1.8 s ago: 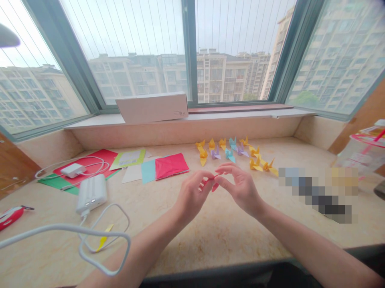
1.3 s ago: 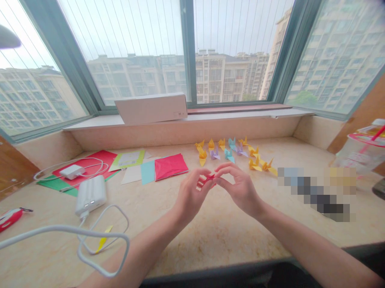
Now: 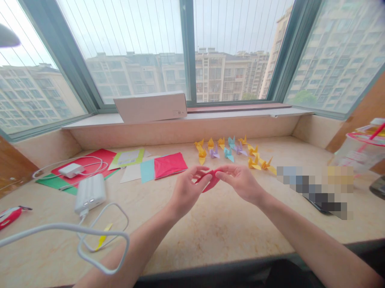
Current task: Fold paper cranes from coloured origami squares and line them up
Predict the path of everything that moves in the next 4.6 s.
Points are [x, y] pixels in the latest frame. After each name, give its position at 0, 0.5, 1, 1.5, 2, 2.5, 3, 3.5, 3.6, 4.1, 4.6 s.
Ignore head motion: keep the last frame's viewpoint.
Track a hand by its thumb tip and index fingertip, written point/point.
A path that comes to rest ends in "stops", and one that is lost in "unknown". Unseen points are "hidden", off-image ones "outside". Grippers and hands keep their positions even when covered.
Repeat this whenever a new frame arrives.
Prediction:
red paper crane: [212, 180] [211, 167] [212, 171] [210, 169] [212, 172] [213, 172] [215, 175] [216, 179] [215, 179] [213, 182] [215, 178]
left hand: [212, 176]/[210, 172] [213, 174]/[206, 166] [213, 176]/[205, 168] [216, 177]/[216, 173] [216, 180]/[214, 173] [217, 183]/[217, 175] [216, 181]/[218, 174] [215, 179]/[216, 178] [214, 178]/[214, 179] [209, 176]/[212, 181] [213, 177]/[214, 180]
right hand: [215, 174]/[212, 174] [218, 169]/[217, 171] [214, 172]/[212, 174] [215, 170]/[210, 180] [216, 172]/[218, 167] [215, 173]/[211, 173] [216, 172]/[212, 174] [218, 177]/[215, 175] [218, 177]/[215, 178] [218, 179]/[211, 179] [217, 177]/[214, 175]

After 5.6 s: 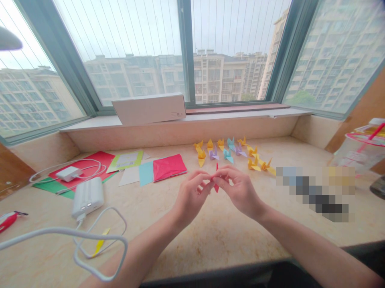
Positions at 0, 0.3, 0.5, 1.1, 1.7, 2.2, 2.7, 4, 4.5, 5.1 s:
red paper crane: [217, 181] [217, 180] [216, 180] [215, 181] [214, 180] [214, 179] [214, 179] [213, 185] [214, 188] [211, 177]
left hand: [215, 183]/[216, 184] [210, 180]/[211, 179] [210, 181]/[212, 183] [210, 181]/[211, 179] [208, 181]/[210, 182] [207, 182]/[213, 183] [211, 183]/[211, 181] [208, 181]/[209, 184] [210, 180]/[210, 186] [201, 168]/[199, 172]
right hand: [214, 178]/[212, 180] [217, 174]/[215, 178] [216, 175]/[214, 178] [215, 178]/[213, 178] [215, 178]/[213, 177] [215, 176]/[214, 178] [216, 177]/[213, 176] [212, 181]/[211, 189] [211, 183]/[213, 193] [217, 170]/[212, 163]

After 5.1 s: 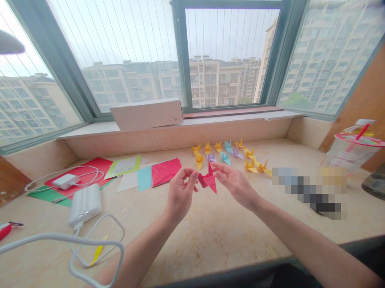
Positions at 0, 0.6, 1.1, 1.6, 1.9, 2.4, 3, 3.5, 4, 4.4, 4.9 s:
red paper crane: [208, 180] [211, 175] [208, 177] [209, 179] [210, 177] [217, 174] [209, 170] [208, 176] [211, 174] [210, 178] [208, 179]
left hand: [198, 171]/[197, 176] [211, 183]/[212, 185] [211, 181]/[211, 180] [211, 181]/[211, 185] [210, 180]/[210, 184] [212, 181]/[211, 187] [207, 177]/[209, 181] [206, 179]/[202, 170] [201, 175]/[199, 176] [211, 182]/[206, 173] [207, 181]/[210, 180]
right hand: [214, 173]/[209, 167] [211, 178]/[208, 176] [210, 183]/[207, 178] [211, 179]/[209, 176] [215, 173]/[218, 178] [224, 163]/[225, 162] [223, 166]/[222, 163] [214, 176]/[212, 176] [217, 171]/[215, 173] [214, 177]/[212, 177] [215, 180]/[211, 180]

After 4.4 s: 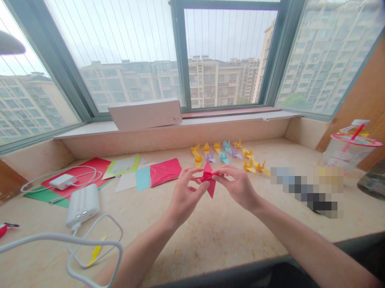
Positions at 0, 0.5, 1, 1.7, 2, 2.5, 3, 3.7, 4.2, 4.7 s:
red paper crane: [208, 178] [207, 179] [209, 179] [212, 178] [214, 177] [215, 174] [218, 177] [215, 178] [215, 178] [204, 169]
left hand: [209, 182]/[205, 173] [205, 181]/[209, 179] [206, 181]/[209, 183] [212, 185]/[201, 170] [214, 187]/[205, 172] [216, 185]/[213, 186] [219, 193]/[220, 195] [213, 183]/[216, 190] [214, 185]/[215, 190] [203, 174]/[206, 180]
right hand: [213, 177]/[211, 177] [213, 179]/[210, 180] [221, 169]/[213, 178] [215, 171]/[215, 179] [218, 166]/[221, 176] [219, 165]/[221, 176] [220, 164]/[216, 177] [218, 167]/[215, 175] [219, 166]/[218, 174] [215, 174]/[213, 169]

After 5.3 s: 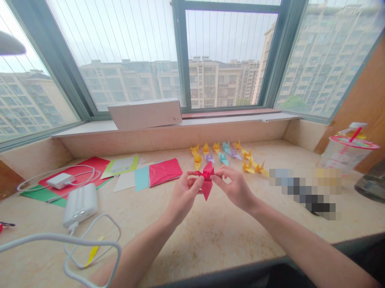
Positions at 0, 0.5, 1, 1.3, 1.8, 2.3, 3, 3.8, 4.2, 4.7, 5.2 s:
red paper crane: [207, 177] [205, 180] [205, 181] [210, 178] [210, 193] [234, 169] [239, 171] [236, 171] stops
left hand: [205, 176]/[201, 177] [207, 178]/[203, 178] [207, 179]/[204, 177] [208, 180]/[203, 170] [208, 189]/[210, 191] [204, 189]/[206, 191] [205, 190]/[206, 193] [208, 193]/[209, 198] stops
right hand: [211, 177]/[211, 181] [209, 182]/[206, 184] [210, 182]/[207, 181] [213, 175]/[211, 176] [209, 188]/[207, 188] [239, 166]/[237, 169] [241, 167]/[238, 167] [239, 165]/[235, 166] [239, 164]/[233, 161] stops

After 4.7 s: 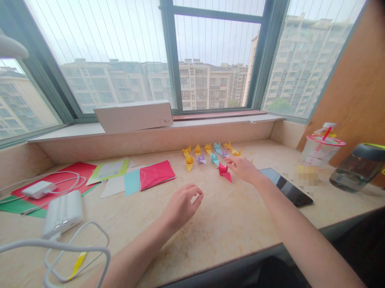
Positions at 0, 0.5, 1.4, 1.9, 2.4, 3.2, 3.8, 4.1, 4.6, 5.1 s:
red origami square: [157, 174] [157, 174] [157, 174] [157, 174] [158, 172] [158, 172] [163, 156] [188, 167] [198, 175] [196, 178]
left hand: [200, 196]/[202, 200] [200, 196]/[202, 200] [200, 196]/[201, 199] [190, 187]/[193, 185] [158, 182]/[160, 183] [158, 180]/[159, 185] [157, 163]/[156, 163] [174, 166]/[169, 167] [186, 173]/[182, 171] [177, 169]/[179, 168]
right hand: [228, 165]/[224, 161] [227, 164]/[223, 164] [230, 161]/[225, 158] [228, 157]/[224, 153] [206, 179]/[200, 180] [207, 181]/[200, 182] [206, 181]/[199, 181] [207, 168]/[204, 164] [207, 170]/[203, 167] [213, 174]/[208, 176]

